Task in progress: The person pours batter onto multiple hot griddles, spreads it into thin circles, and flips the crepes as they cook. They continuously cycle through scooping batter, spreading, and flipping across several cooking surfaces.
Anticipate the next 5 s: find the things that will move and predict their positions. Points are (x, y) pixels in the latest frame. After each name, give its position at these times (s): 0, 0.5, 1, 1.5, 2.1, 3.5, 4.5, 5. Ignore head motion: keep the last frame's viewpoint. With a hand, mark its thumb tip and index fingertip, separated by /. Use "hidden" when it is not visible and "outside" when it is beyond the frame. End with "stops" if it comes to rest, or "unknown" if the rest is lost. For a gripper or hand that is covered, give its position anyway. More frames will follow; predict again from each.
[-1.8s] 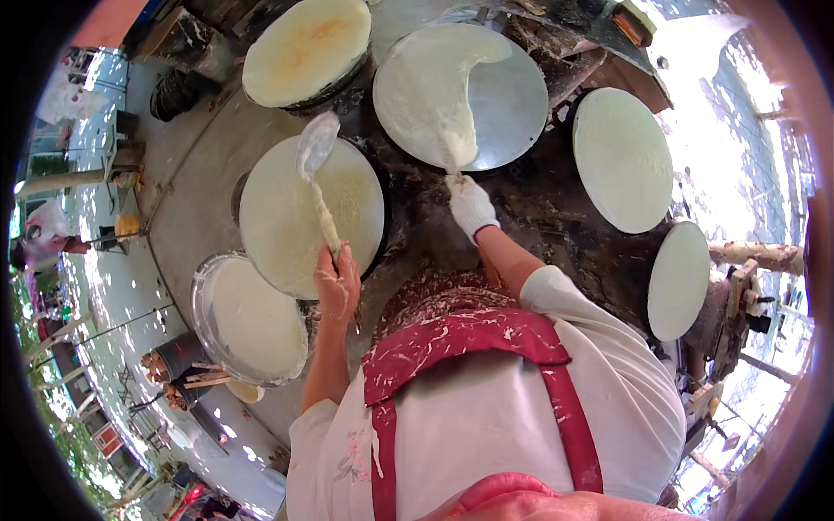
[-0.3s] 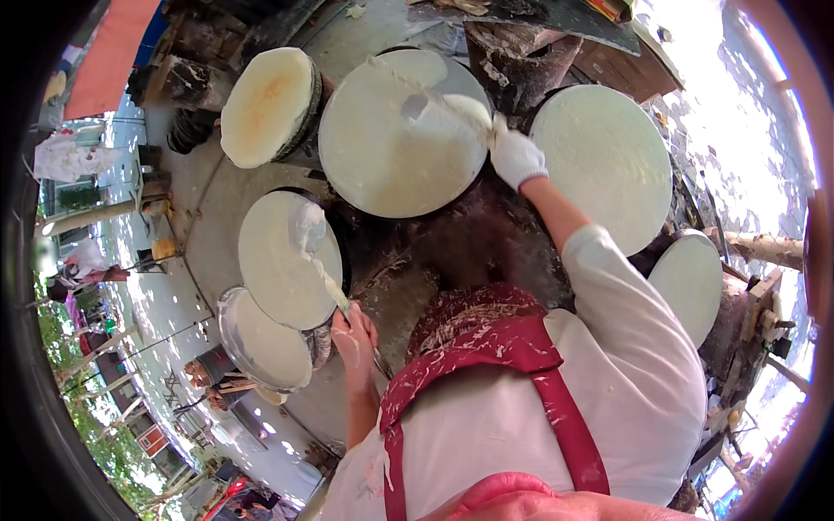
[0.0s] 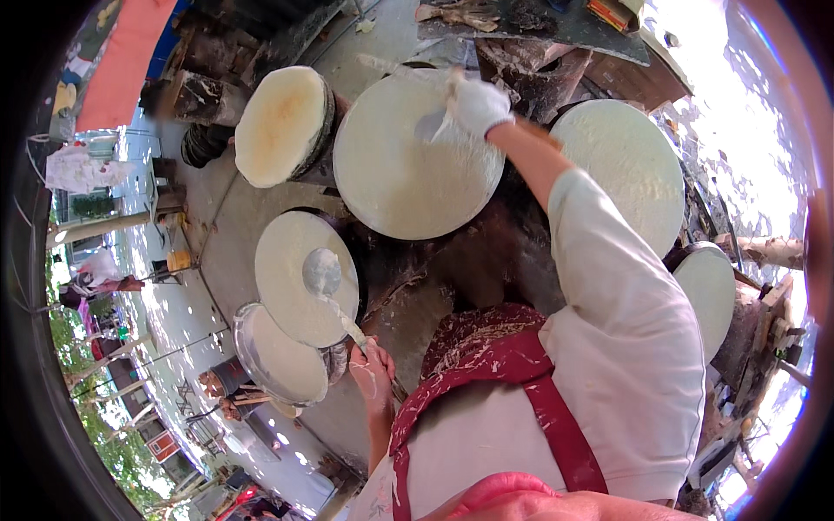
metal ladle: (339, 313) (364, 274) (369, 177) (389, 190) (361, 184) (623, 497) (621, 489) (566, 503)
long wooden spreader stick: (440, 78) (512, 171) (488, 171) (483, 181) (456, 189) outside outside outside
thin round crepe: hidden hidden hidden hidden hidden outside outside (634, 500)
left hand: (369, 338)/(378, 338) (383, 296)/(393, 299) (383, 190)/(389, 200) (400, 194)/(406, 204) (351, 199)/(356, 202) (620, 500)/(609, 501) (611, 495)/(604, 495) (539, 515)/(545, 516)
right hand: (458, 96)/(465, 85) (523, 201)/(518, 197) (525, 209)/(524, 202) (495, 229)/(494, 222) (468, 244)/(466, 240) outside outside outside

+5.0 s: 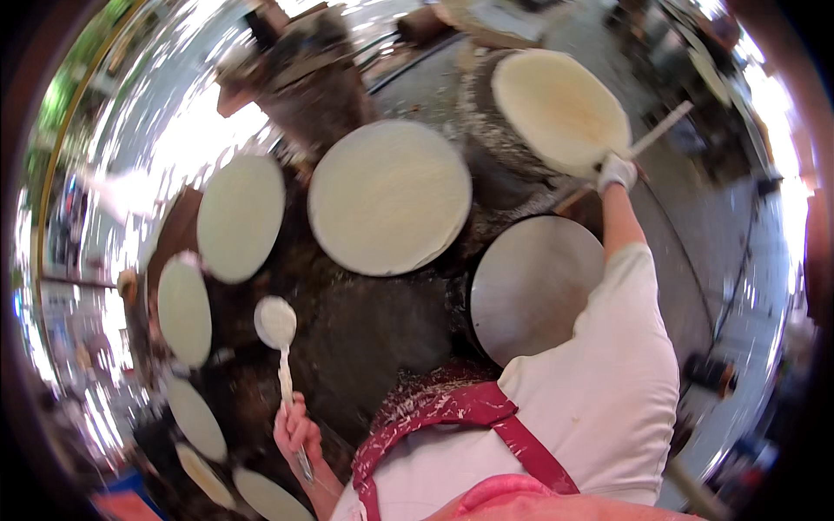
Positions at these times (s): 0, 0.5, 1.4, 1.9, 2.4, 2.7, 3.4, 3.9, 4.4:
metal ladle: (284, 371) (304, 497) (376, 486) outside outside (284, 512) (584, 368) (564, 278) (519, 284)
long wooden spreader stick: (639, 146) (379, 252) (371, 458) (404, 478) (342, 436) (413, 389) (612, 372) (587, 348) (566, 340)
left hand: (282, 407)/(297, 398) (315, 504)/(317, 496) (379, 487)/(387, 484) outside outside (296, 516)/(309, 515) (578, 379)/(573, 390) (556, 310)/(550, 295) (502, 319)/(498, 321)
right hand: (610, 153)/(613, 151) (394, 282)/(395, 261) (386, 457)/(378, 443) (426, 470)/(421, 458) (382, 443)/(376, 430) (442, 413)/(441, 395) (593, 415)/(599, 401) (574, 377)/(576, 368) (555, 372)/(556, 362)

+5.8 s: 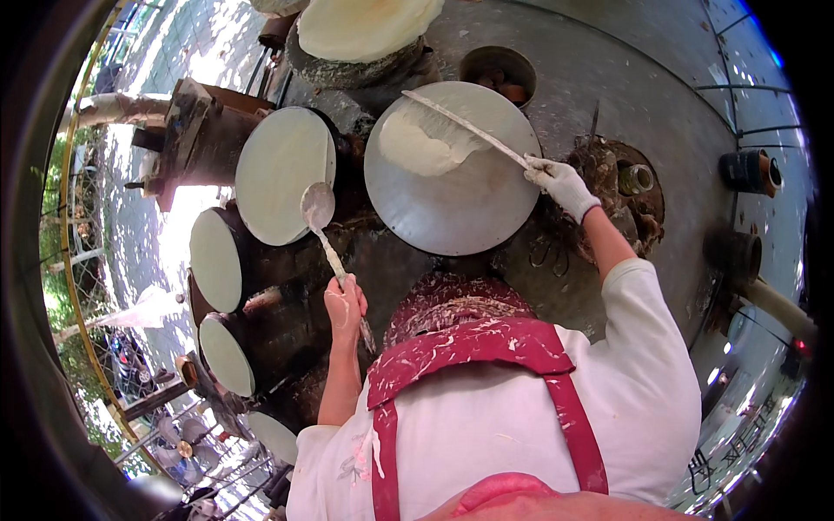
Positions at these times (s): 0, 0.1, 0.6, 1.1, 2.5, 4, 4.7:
metal ladle: (332, 257) (335, 260) (338, 234) (368, 247) (475, 458) (367, 285) (444, 173)
long wooden spreader stick: (495, 142) (479, 161) (472, 183) (474, 196) (494, 216) (524, 223) (494, 232)
left hand: (351, 274)/(354, 285) (353, 276)/(356, 287) (356, 255)/(353, 264) (369, 276)/(360, 277) (389, 503)/(447, 514) (367, 304)/(385, 302) (448, 190)/(448, 199)
right hand: (525, 179)/(522, 169) (518, 185)/(513, 176) (524, 193)/(518, 186) (518, 208)/(511, 200) (496, 250)/(491, 260) (536, 249)/(529, 244) (502, 271)/(496, 265)

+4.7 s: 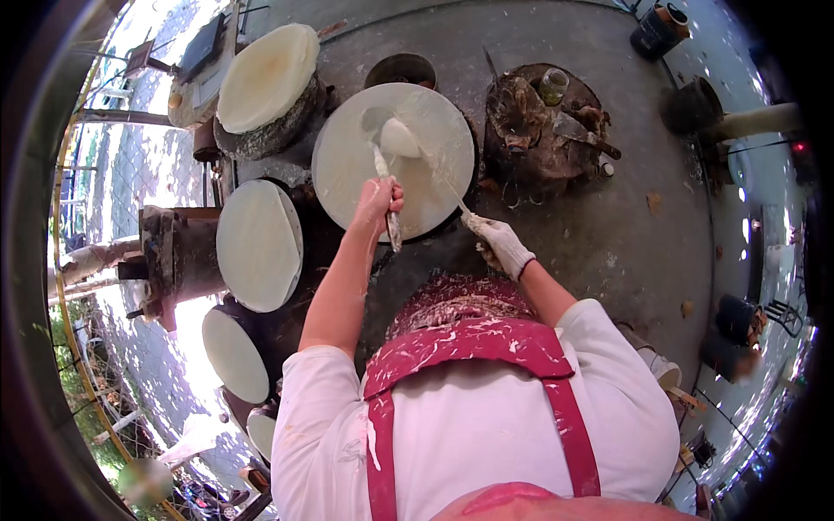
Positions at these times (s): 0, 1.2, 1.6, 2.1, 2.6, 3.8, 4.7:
metal ladle: (380, 165) (265, 358) (226, 405) (216, 412) (207, 394) (191, 271) (190, 268)
long wooden spreader stick: (452, 193) (395, 248) (340, 293) (230, 305) (183, 257) (320, 26) (287, 231)
thin round crepe: (258, 245) (258, 245) (258, 245) (260, 245) (243, 229) (282, 76) (265, 84)
left hand: (392, 178)/(396, 185) (270, 375)/(277, 370) (232, 416)/(237, 412) (223, 425)/(228, 419) (214, 408)/(219, 401) (192, 288)/(206, 280) (209, 276)/(210, 278)
right hand: (478, 221)/(472, 222) (452, 263)/(444, 240) (375, 303)/(364, 280) (261, 314)/(241, 286) (194, 244)/(191, 237) (320, 58)/(327, 47) (304, 251)/(311, 238)

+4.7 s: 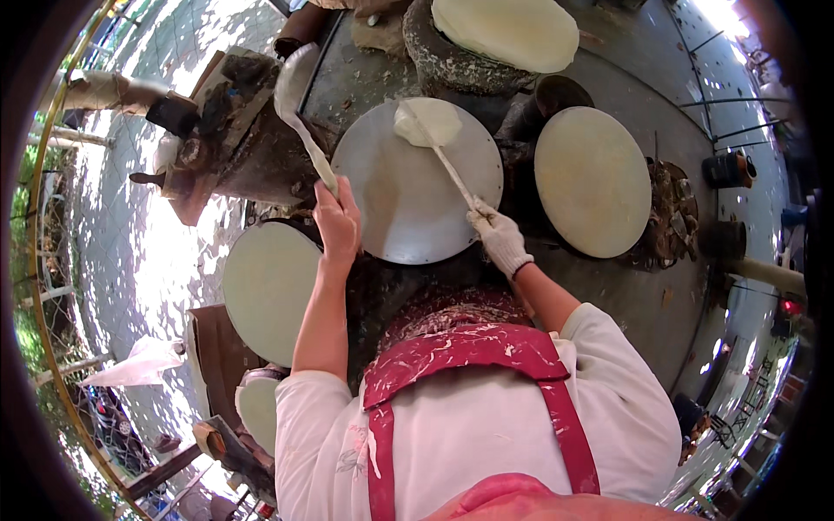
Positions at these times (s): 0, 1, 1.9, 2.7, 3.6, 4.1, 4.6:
metal ladle: (317, 156) (342, 284) (360, 321) (347, 257) (323, 333) (350, 352) (378, 345)
long wooden spreader stick: (459, 182) (451, 167) (435, 187) (424, 178) (429, 236) (476, 205) (486, 161)
left hand: (347, 182)/(341, 186) (360, 296)/(365, 306) (383, 329)/(388, 336) (360, 283)/(353, 289) (347, 350)/(350, 355) (373, 363)/(379, 368) (402, 356)/(408, 362)
right hand: (478, 215)/(481, 203) (478, 191)/(473, 187) (478, 189)/(469, 188) (469, 177)/(459, 175) (430, 250)/(439, 252) (483, 221)/(492, 227) (504, 188)/(508, 195)

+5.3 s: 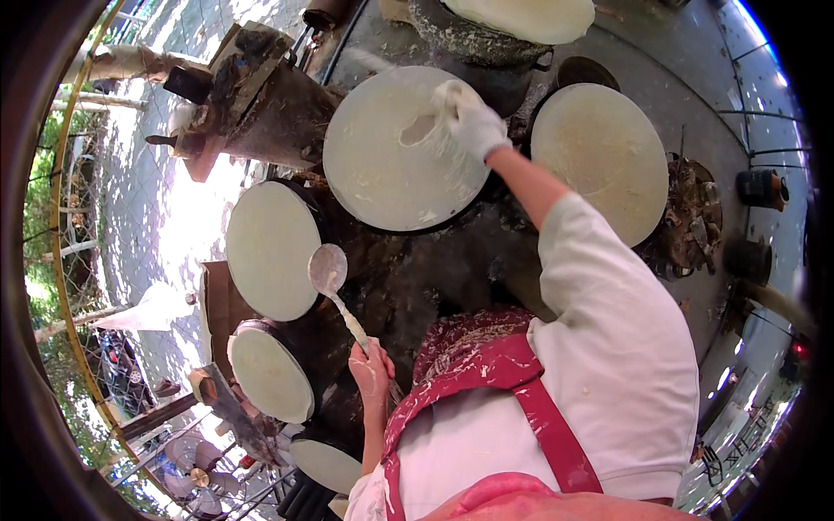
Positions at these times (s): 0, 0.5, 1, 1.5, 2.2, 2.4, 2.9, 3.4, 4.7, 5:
metal ladle: (352, 323) (360, 288) (354, 217) (395, 153) (344, 164) (339, 225) (304, 404) (327, 472) (286, 376) (302, 348)
long wooden spreader stick: (424, 83) (503, 158) (485, 166) (459, 184) (513, 132) (498, 128) (392, 217) (286, 317) outside (440, 35)
thin round crepe: (271, 374) (271, 374) (271, 374) (271, 374) (271, 374) (271, 374) (271, 374) (257, 377) (461, 10) (452, 7)
left hand: (369, 341)/(374, 347) (383, 310)/(391, 317) (372, 225)/(377, 237) (403, 157)/(404, 167) (336, 194)/(354, 196) (332, 247)/(349, 245) (313, 415)/(321, 406) (337, 482)/(338, 473) (292, 395)/(297, 386) (300, 370)/(307, 358)
right hand: (449, 122)/(453, 109) (515, 194)/(510, 188) (512, 193)/(505, 187) (471, 215)/(467, 210) (529, 177)/(524, 169) (515, 159)/(515, 149) (435, 238)/(429, 223) (280, 330)/(282, 319) outside (463, 27)/(460, 23)

